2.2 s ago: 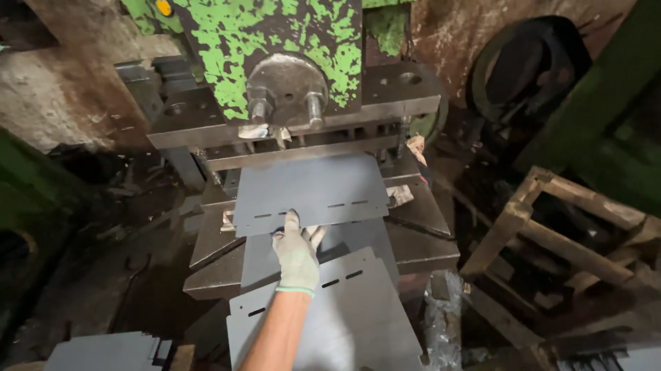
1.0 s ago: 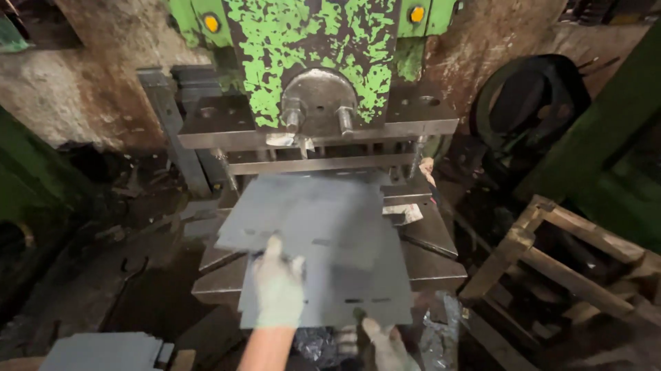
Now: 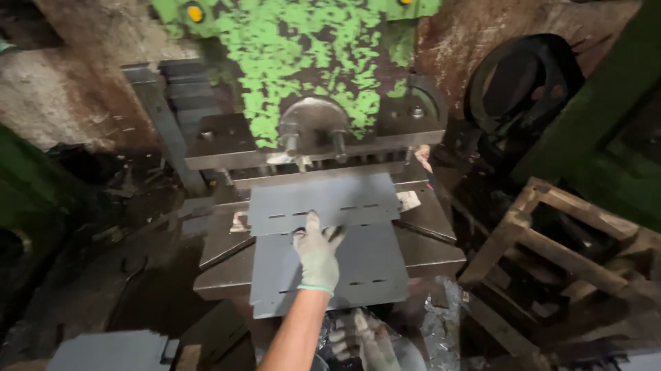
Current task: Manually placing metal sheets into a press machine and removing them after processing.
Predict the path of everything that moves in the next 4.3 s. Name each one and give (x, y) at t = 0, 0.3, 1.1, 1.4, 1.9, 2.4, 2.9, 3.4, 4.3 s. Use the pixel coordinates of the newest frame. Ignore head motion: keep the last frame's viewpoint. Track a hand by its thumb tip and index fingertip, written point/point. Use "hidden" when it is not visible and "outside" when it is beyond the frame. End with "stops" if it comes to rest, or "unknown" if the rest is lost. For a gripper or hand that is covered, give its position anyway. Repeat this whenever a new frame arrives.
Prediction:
grey metal sheet: (323, 201) (326, 205) (335, 277) (337, 270) stops
grey metal sheet: (108, 352) (108, 352) outside outside outside outside outside outside outside
left hand: (311, 215)/(313, 220) (312, 224)/(318, 227) outside outside outside outside outside outside outside
right hand: (359, 313)/(342, 324) (373, 251)/(357, 248) (371, 311)/(370, 284) (367, 303)/(360, 303) (339, 344)/(328, 348) outside (187, 337)/(187, 335) (175, 336)/(181, 334) (176, 330)/(181, 331)

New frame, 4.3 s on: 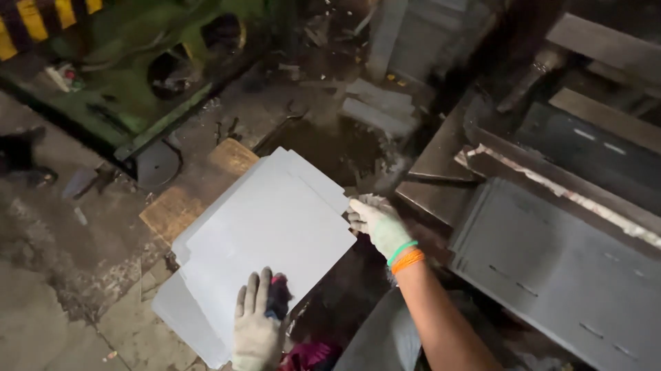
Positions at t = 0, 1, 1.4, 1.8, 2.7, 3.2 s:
grey metal sheet: (266, 242) (430, 236) (513, 233) (654, 204) stops
grey metal sheet: hidden (357, 210) (357, 210) (357, 210) (357, 210) (276, 245)
right hand: (354, 202)/(355, 204) (558, 352)/(543, 338) unknown

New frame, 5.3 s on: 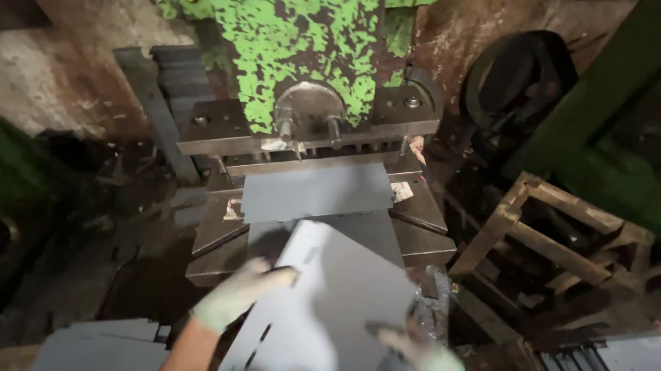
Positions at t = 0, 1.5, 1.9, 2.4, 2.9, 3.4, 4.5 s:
grey metal sheet: (325, 309) (323, 191) (324, 187) (332, 268) (340, 262) (340, 262) hidden
grey metal sheet: (316, 192) (348, 324) (289, 298) (326, 181) (334, 187) (331, 201) (338, 277)
grey metal sheet: (98, 350) (98, 350) (98, 350) (98, 350) (98, 350) (98, 350) (157, 319)
left hand: (288, 272)/(285, 277) (311, 201)/(320, 203) (227, 276)/(235, 269) (302, 204)/(300, 210) (310, 209)/(308, 214) (313, 214)/(313, 215) (188, 343)/(192, 341)
right hand: (377, 315)/(366, 301) (407, 368)/(396, 344) (367, 216)/(342, 220) (368, 310)/(363, 292) (362, 309)/(348, 308) (365, 307)/(362, 306) (366, 349)/(359, 331)

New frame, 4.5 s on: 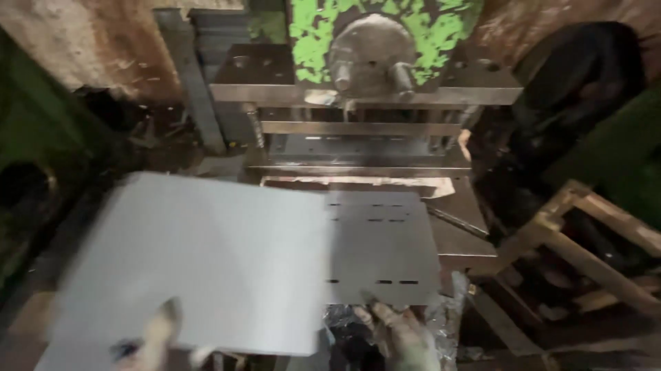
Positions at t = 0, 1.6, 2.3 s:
grey metal sheet: (372, 247) (301, 296) (301, 296)
grey metal sheet: (196, 266) (370, 185) (364, 187)
left hand: (225, 291)/(227, 290) (187, 331)/(133, 334) (169, 345)/(104, 338)
right hand: (389, 321)/(383, 304) (390, 213)/(387, 196) (401, 216)/(386, 213)

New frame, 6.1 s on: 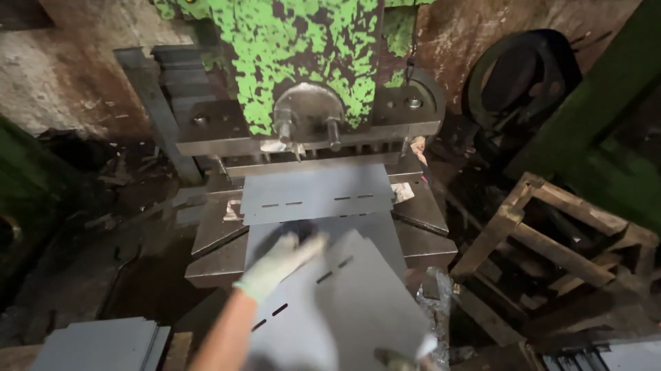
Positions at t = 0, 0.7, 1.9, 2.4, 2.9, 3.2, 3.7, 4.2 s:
grey metal sheet: (317, 194) (319, 272) (336, 270) hidden hidden hidden hidden hidden
grey metal sheet: (336, 314) (290, 202) (318, 202) (318, 235) (343, 266) (329, 272) stops
grey metal sheet: (98, 347) (98, 347) (98, 347) outside (175, 307) (313, 211) (315, 210) (314, 218)
left hand: (321, 241)/(314, 235) (265, 223)/(269, 230) (296, 232)/(300, 234) outside (183, 319)/(186, 319) (291, 225)/(292, 231) (292, 225)/(297, 230) (150, 368)/(124, 360)
right hand: (414, 340)/(389, 344) (357, 314)/(353, 297) (368, 273)/(357, 275) (336, 269)/(327, 263) (348, 324)/(340, 318) (350, 317)/(341, 323) (355, 327)/(343, 335) (353, 216)/(344, 215)

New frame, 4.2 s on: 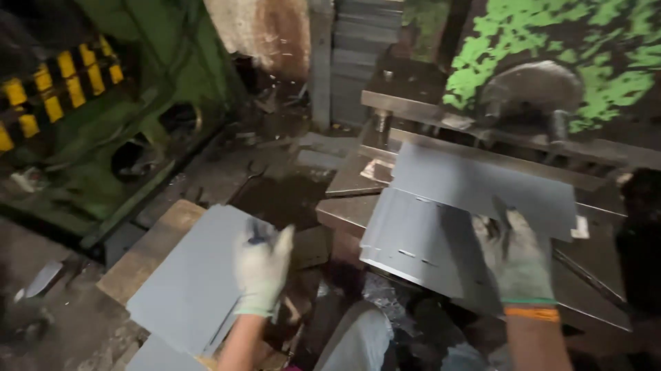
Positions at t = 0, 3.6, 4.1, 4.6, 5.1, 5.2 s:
grey metal sheet: (483, 191) (471, 170) (488, 181) (488, 189) (496, 175) (504, 230)
grey metal sheet: (196, 278) hidden hidden (432, 302) (390, 224) (412, 204)
left hand: (295, 245)/(281, 229) (444, 182)/(442, 188) (469, 196)/(457, 201) (482, 228)/(467, 237) (367, 224)/(367, 221) (400, 212)/(393, 211)

